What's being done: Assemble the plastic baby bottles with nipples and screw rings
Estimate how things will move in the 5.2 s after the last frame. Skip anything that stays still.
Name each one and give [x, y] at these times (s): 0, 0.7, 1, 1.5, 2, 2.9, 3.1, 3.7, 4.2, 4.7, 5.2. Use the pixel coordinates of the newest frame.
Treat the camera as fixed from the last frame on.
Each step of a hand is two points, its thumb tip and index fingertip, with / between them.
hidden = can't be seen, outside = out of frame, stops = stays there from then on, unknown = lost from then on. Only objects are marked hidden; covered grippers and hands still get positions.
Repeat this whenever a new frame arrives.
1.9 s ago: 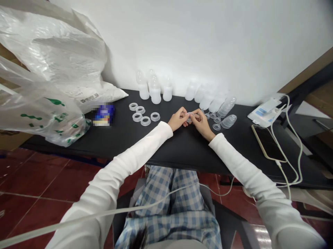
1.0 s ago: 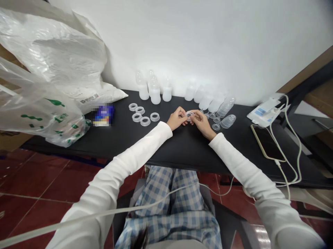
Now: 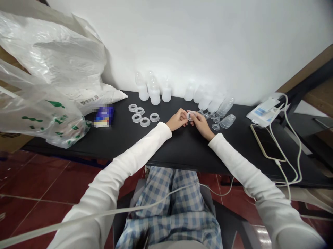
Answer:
translucent screw ring: [190, 116] [189, 116] [189, 116] [189, 116] [189, 117] [187, 114] [191, 114] [199, 108] [193, 108] [192, 112] [190, 114]
clear silicone nipple: [190, 116] [189, 116] [189, 116] [189, 116] [189, 116] [188, 114] [194, 114] [204, 109] [197, 109] [197, 113] [194, 114]
frosted baby bottle: [189, 92] [189, 92] [189, 92] [189, 92] [189, 92] [189, 92] [189, 92] [188, 93] [177, 106] [180, 112] [179, 113]
left hand: [190, 120]/[186, 116] [190, 118]/[184, 116] [191, 117]/[184, 115] [191, 116]/[184, 115] [192, 114]/[185, 115] [187, 115]/[184, 109] [182, 111]/[182, 105] [189, 98]/[183, 96] [174, 106]/[169, 99] [177, 103]/[173, 109] [176, 103]/[172, 111]
right hand: [189, 114]/[186, 113] [186, 117]/[185, 114] [187, 115]/[187, 115] [187, 116]/[187, 114] [190, 113]/[188, 114] [188, 114]/[189, 112] [190, 112]/[196, 112] [201, 107]/[204, 105] [195, 111]/[197, 107] [195, 114]/[196, 114] [195, 114]/[191, 118]

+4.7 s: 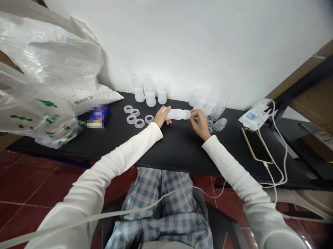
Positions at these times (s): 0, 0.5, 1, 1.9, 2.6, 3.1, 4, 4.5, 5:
translucent screw ring: [187, 115] [184, 116] [185, 119] [190, 117] [184, 112] [182, 109] [188, 119] [193, 118] [170, 88]
clear silicone nipple: [191, 116] [188, 116] [189, 120] [194, 118] [189, 113] [188, 109] [193, 120] [184, 103] [175, 85]
frosted baby bottle: [175, 114] [174, 115] [175, 116] [178, 115] [173, 110] [170, 109] [177, 116] [182, 116] [159, 95]
clear dome cap: hidden hidden hidden hidden [221, 108] [206, 110] [197, 120] [199, 119] [177, 85]
left hand: [172, 106]/[168, 112] [171, 106]/[168, 113] [173, 107]/[169, 113] [178, 114]/[173, 108] [170, 106]/[167, 105] [166, 101]/[165, 105] [176, 108]/[171, 113] [184, 122]/[181, 110] [163, 98]/[154, 88]
right hand: [190, 117]/[190, 117] [189, 117]/[185, 120] [188, 116]/[189, 125] [189, 120]/[188, 116] [218, 105]/[221, 99] [205, 108]/[207, 100] [191, 115]/[197, 119] [197, 108]/[199, 119] [195, 112]/[193, 111]

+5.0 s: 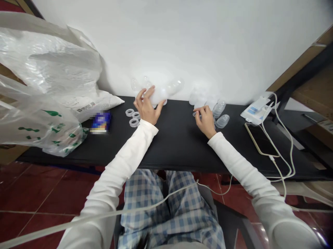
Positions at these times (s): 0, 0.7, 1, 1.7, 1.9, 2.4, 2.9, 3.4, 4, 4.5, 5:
translucent screw ring: [169, 89] [140, 96] stops
frosted baby bottle: [159, 96] [142, 103] stops
clear dome cap: [176, 85] [138, 90] stops
translucent screw ring: [130, 112] hidden hidden hidden hidden [178, 114] [179, 115] [182, 118] [185, 116] [184, 120] [184, 120]
clear silicone nipple: hidden hidden hidden hidden [191, 114] [190, 114] [188, 118] [184, 118] stops
left hand: [164, 100]/[153, 90] [145, 106]/[137, 103] [142, 110]/[135, 105] [134, 111]/[129, 105] [129, 101]/[125, 96] [178, 108]/[177, 112] [178, 105]/[181, 113] [184, 108]/[177, 113] [184, 108]/[179, 112] [186, 118]/[182, 118] [185, 119]/[182, 118]
right hand: [196, 111]/[194, 110] [195, 117]/[195, 116] [195, 117]/[194, 115] [194, 115]/[192, 115] [193, 116]/[190, 116] [191, 117]/[188, 116] [190, 114]/[188, 114] [187, 115]/[185, 114] [186, 114]/[188, 113] [183, 118]/[184, 116] [183, 117]/[185, 117]

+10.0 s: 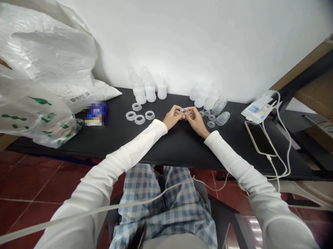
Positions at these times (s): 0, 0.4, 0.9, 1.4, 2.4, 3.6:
translucent screw ring: [184, 113] [184, 113] [185, 113] [182, 114] [209, 106] [193, 104]
clear silicone nipple: [184, 113] [184, 113] [185, 113] [183, 113] [211, 107] [198, 105]
frosted baby bottle: [194, 92] [194, 92] [194, 92] [194, 92] [194, 94] [180, 105]
left hand: [185, 115]/[182, 111] [183, 116]/[182, 112] [185, 116]/[182, 112] [184, 114]/[179, 111] [193, 97]/[191, 93] [182, 110]/[176, 99]
right hand: [183, 113]/[185, 111] [182, 114]/[186, 112] [183, 113]/[187, 112] [183, 113]/[183, 111] [206, 104]/[208, 101] [196, 107]/[198, 103]

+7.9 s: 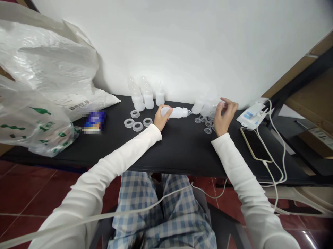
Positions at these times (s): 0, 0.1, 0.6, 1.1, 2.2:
translucent screw ring: [185, 112] [185, 112] [188, 118] [192, 119] [156, 94]
clear silicone nipple: [190, 112] [190, 112] [194, 119] hidden hidden
frosted baby bottle: [173, 112] [173, 112] [177, 117] [181, 118] [156, 104]
clear dome cap: [216, 106] [208, 111] [197, 119] [199, 121] [156, 87]
left hand: [172, 107]/[169, 109] [172, 107]/[169, 109] [176, 109]/[171, 115] [182, 116]/[175, 114] [159, 107]/[153, 102]
right hand: [220, 104]/[220, 98] [215, 106]/[213, 101] [191, 117]/[193, 114] [197, 116]/[194, 117] [197, 115]/[197, 116]

